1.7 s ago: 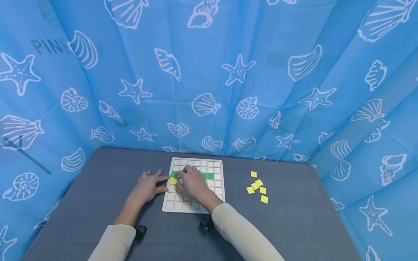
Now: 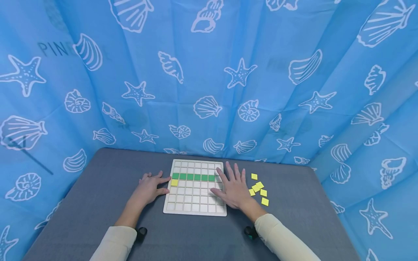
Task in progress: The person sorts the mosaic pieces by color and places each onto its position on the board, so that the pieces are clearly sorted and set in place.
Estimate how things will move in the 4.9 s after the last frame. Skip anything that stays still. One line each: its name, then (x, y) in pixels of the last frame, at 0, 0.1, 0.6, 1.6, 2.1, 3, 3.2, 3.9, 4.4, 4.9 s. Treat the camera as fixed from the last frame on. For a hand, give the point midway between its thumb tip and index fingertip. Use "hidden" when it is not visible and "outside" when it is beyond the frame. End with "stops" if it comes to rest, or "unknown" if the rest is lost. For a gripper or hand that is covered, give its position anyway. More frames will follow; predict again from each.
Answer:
yellow square tile: (254, 176) (254, 176) (254, 176) (254, 176) (254, 176) (249, 175) (245, 173) (227, 174) (214, 175) (199, 176)
right hand: (219, 179) (221, 178) (235, 176) (257, 174) (259, 175) (254, 176) (249, 174) (231, 173) (217, 175) (203, 176)

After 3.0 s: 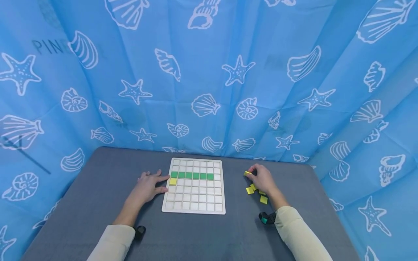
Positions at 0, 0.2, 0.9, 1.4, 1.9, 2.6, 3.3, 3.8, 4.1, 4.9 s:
yellow square tile: (248, 173) (243, 172) (226, 172) (212, 174) (197, 175) (184, 178) (180, 181) stops
right hand: (252, 174) (247, 173) (230, 172) (216, 173) (201, 175) (188, 178) (185, 180) (185, 183) (185, 185) (196, 177)

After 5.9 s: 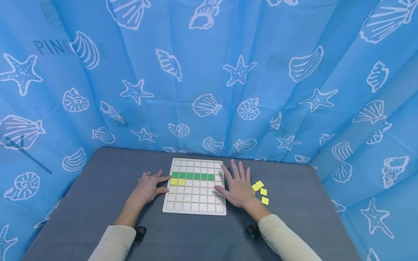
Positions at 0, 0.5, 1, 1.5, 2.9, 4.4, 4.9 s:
yellow square tile: (253, 191) (253, 191) (253, 191) (253, 191) (243, 184) (210, 178) (199, 179)
right hand: (223, 175) (235, 177) (247, 181) (252, 187) (245, 185) (215, 177) (205, 178)

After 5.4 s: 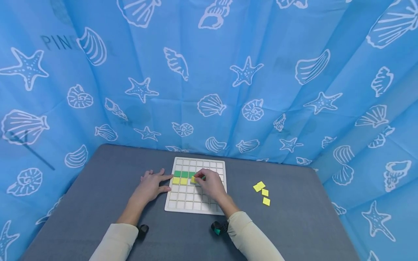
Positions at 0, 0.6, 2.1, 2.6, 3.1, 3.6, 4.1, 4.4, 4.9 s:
right hand: (198, 178) (195, 181) (209, 177) (219, 178) (232, 177) (245, 179) (257, 180) (261, 180) (265, 183)

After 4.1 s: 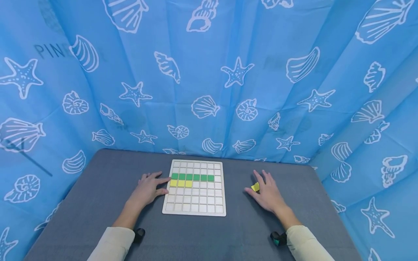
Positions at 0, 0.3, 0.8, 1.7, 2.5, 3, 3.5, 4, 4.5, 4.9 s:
yellow square tile: (257, 185) (257, 185) (257, 185) (262, 185) (243, 178) (229, 179) (218, 179) (207, 182) (197, 184) (195, 184)
right hand: (254, 179) (259, 180) (263, 183) (263, 185) (244, 178) (231, 176) (222, 177) (210, 181) (201, 182) (199, 183)

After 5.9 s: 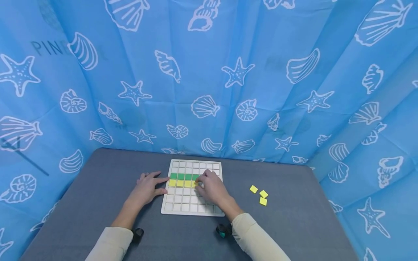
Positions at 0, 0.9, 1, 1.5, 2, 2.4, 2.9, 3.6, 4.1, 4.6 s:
yellow square tile: (253, 189) (253, 189) (253, 189) (253, 189) (253, 189) (253, 189) (253, 189) (253, 189) (252, 188) (247, 183)
right hand: (199, 185) (210, 176) (212, 176) (223, 178) (233, 180) (244, 182) (253, 185) (257, 189) (255, 189) (250, 184)

